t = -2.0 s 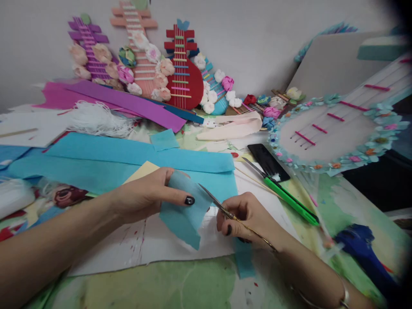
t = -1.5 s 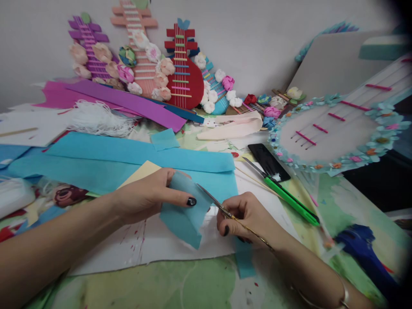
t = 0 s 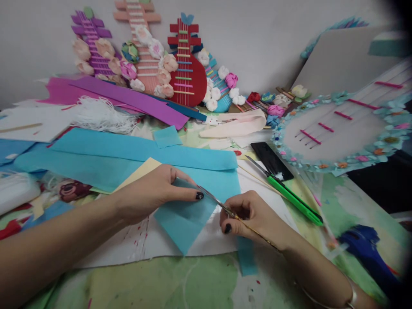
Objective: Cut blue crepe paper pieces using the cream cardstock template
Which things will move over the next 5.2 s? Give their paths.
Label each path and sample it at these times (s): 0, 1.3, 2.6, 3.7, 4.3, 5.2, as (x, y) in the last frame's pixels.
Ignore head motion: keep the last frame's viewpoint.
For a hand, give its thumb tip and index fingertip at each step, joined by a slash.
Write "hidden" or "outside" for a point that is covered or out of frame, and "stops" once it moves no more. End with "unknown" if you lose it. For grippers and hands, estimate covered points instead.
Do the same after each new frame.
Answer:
gold-handled scissors: (233, 215) (233, 214) (236, 206) (235, 222) (234, 221) (235, 214)
small blue crepe paper square: (185, 220) (185, 221) (191, 229) (194, 225) stops
left hand: (205, 196)/(204, 196) (205, 198)/(204, 196) (211, 209)/(209, 211) (203, 199)/(201, 212) stops
right hand: (216, 234)/(228, 231) (215, 233)/(227, 231) (217, 214)/(220, 216) (230, 233)/(235, 234) (224, 231)/(234, 234) (223, 228)/(236, 229)

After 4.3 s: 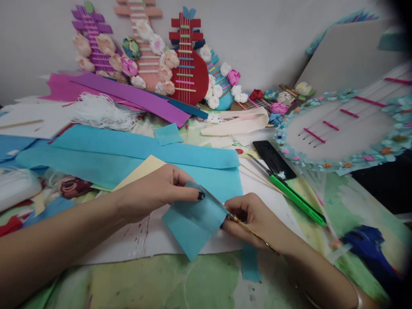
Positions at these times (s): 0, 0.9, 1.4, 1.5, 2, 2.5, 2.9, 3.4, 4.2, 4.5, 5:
gold-handled scissors: (236, 220) (236, 212) (235, 223) (235, 223) (235, 223) (233, 222) (239, 197) (240, 196) (247, 193) (245, 196) (253, 188)
small blue crepe paper square: (194, 223) (196, 223) (199, 230) (198, 231) (198, 232) (198, 232) (201, 210) (198, 182) (197, 179) (197, 182) (168, 128)
left hand: (203, 197)/(202, 209) (206, 198)/(201, 210) (209, 206)/(201, 217) (210, 206)/(202, 218) (211, 207)/(202, 220) (210, 208)/(206, 220) (208, 185)/(202, 195) (191, 162)/(197, 165) (189, 166)/(200, 161) (191, 169)/(200, 165) (165, 117)/(165, 118)
right hand: (225, 229)/(235, 233) (225, 227)/(237, 228) (231, 231)/(230, 234) (230, 231)/(230, 234) (218, 226)/(228, 232) (221, 224)/(231, 231) (222, 200)/(231, 212) (221, 205)/(223, 205) (229, 196)/(230, 199) (224, 203)/(219, 191) (235, 186)/(235, 194)

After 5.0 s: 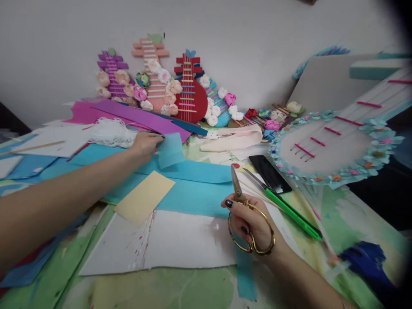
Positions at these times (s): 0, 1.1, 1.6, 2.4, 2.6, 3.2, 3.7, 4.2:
gold-handled scissors: (242, 202) (269, 192) (250, 194) (243, 178) (235, 181) (236, 182) (237, 176) outside
small blue crepe paper square: (170, 146) hidden (162, 145) stops
large blue crepe paper sheet: (138, 176) (138, 176) (138, 176) (115, 189) (109, 193) (119, 189) (114, 203) (114, 207)
narrow blue crepe paper strip: (245, 270) (245, 270) (235, 238) (206, 277) (194, 293) (193, 286) outside outside
left hand: (168, 137)/(168, 137) (185, 153)/(185, 149) outside/(252, 283) unknown
right hand: (225, 200)/(227, 207) (251, 181)/(255, 185) (252, 203)/(248, 195) (247, 186)/(242, 174) (242, 176)/(235, 166) (252, 187)/(248, 183) (235, 180)/(241, 178) outside

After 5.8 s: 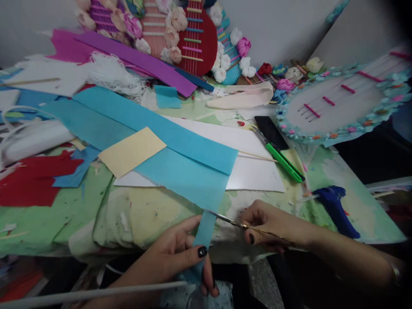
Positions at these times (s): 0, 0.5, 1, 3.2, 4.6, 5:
gold-handled scissors: (248, 227) (247, 228) (248, 230) (264, 201) stops
large blue crepe paper sheet: (145, 126) (145, 126) (145, 126) (167, 143) (168, 125) (179, 153)
white foam board: (245, 167) (245, 167) (245, 167) (245, 167) (203, 173) (245, 179)
thin wooden skewers: (259, 157) (259, 157) (259, 157) (259, 157) (285, 146) (318, 183)
left hand: (208, 247)/(221, 216) (209, 246)/(221, 217) (213, 255)/(225, 234) (168, 132)/(171, 122) (199, 120)/(186, 120) (222, 130)/(218, 127)
right hand: (244, 238)/(263, 244) (242, 241)/(261, 246) (244, 243)/(264, 245) (312, 177)/(297, 162) (282, 150)/(283, 154) (292, 156)/(289, 156)

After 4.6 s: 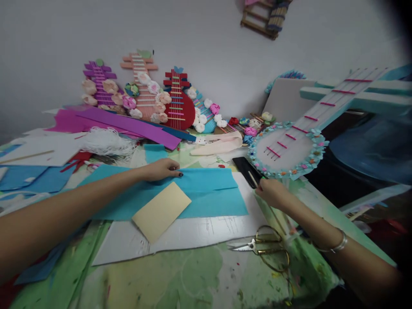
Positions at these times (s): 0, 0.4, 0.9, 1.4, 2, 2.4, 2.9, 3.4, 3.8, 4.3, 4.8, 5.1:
large blue crepe paper sheet: (154, 189) (166, 209) (167, 237) (169, 229) (171, 221) (177, 212) (182, 218) (184, 221) (184, 222) (185, 219) (180, 212) (181, 213)
cream cardstock template: (162, 211) (162, 211) (206, 248) (206, 243) (209, 241) (220, 241) (230, 247) (233, 249) (233, 250) (231, 248) (220, 226) (225, 226)
white foam board: (190, 230) (232, 225) (160, 179) (104, 249) (104, 249) (104, 249) (104, 249) (104, 249) (104, 249) (104, 249) (95, 277) (100, 274)
thin wooden skewers: (259, 187) (293, 221) (289, 216) stops
left hand: (184, 174)/(172, 174) (205, 177)/(201, 174) (175, 227)/(181, 215) (173, 207)/(172, 209) (172, 182)/(171, 186) (175, 164)/(171, 165) (171, 199)/(174, 194) (152, 195)/(174, 182) (151, 198)/(176, 182) (162, 190)/(168, 173) (156, 190)/(148, 176) (158, 196)/(154, 179)
right hand: (259, 189)/(261, 191) (268, 193)/(267, 193) (221, 231)/(220, 220) (221, 252)/(214, 234) (230, 237)/(221, 227) (238, 240)/(234, 240) (247, 237)/(235, 232) (254, 241)/(240, 241) (257, 243)/(241, 243) (247, 239)/(240, 242) (234, 221)/(232, 225) (236, 225)/(237, 227)

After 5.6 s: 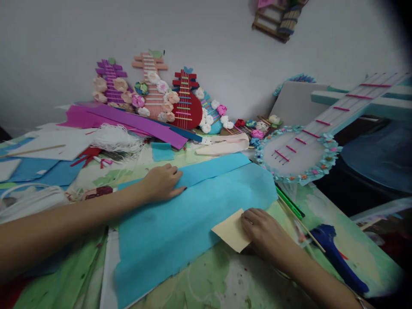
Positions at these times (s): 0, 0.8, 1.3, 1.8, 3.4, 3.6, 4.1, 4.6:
small blue crepe paper square: (162, 150) (162, 150) (162, 150) hidden hidden (172, 140) (167, 142) (167, 142)
large blue crepe paper sheet: (189, 214) (189, 212) (189, 212) (189, 206) (190, 199) (190, 199) (188, 204) (195, 199)
cream cardstock template: (234, 230) (232, 230) (232, 231) (233, 231) (237, 232) (237, 232) (245, 184) (218, 178)
white foam board: (110, 270) (110, 270) (110, 270) (110, 270) (110, 270) (110, 270) (110, 270) outside
left hand: (184, 186)/(176, 181) (181, 183)/(182, 181) (179, 178)/(181, 182) (183, 157)/(179, 158) unknown
right hand: (245, 231)/(245, 233) (246, 230)/(245, 234) (245, 228)/(243, 233) (245, 228)/(244, 234) (248, 227)/(245, 234) (251, 231)/(245, 233) (232, 196)/(229, 193) (212, 181)/(211, 180)

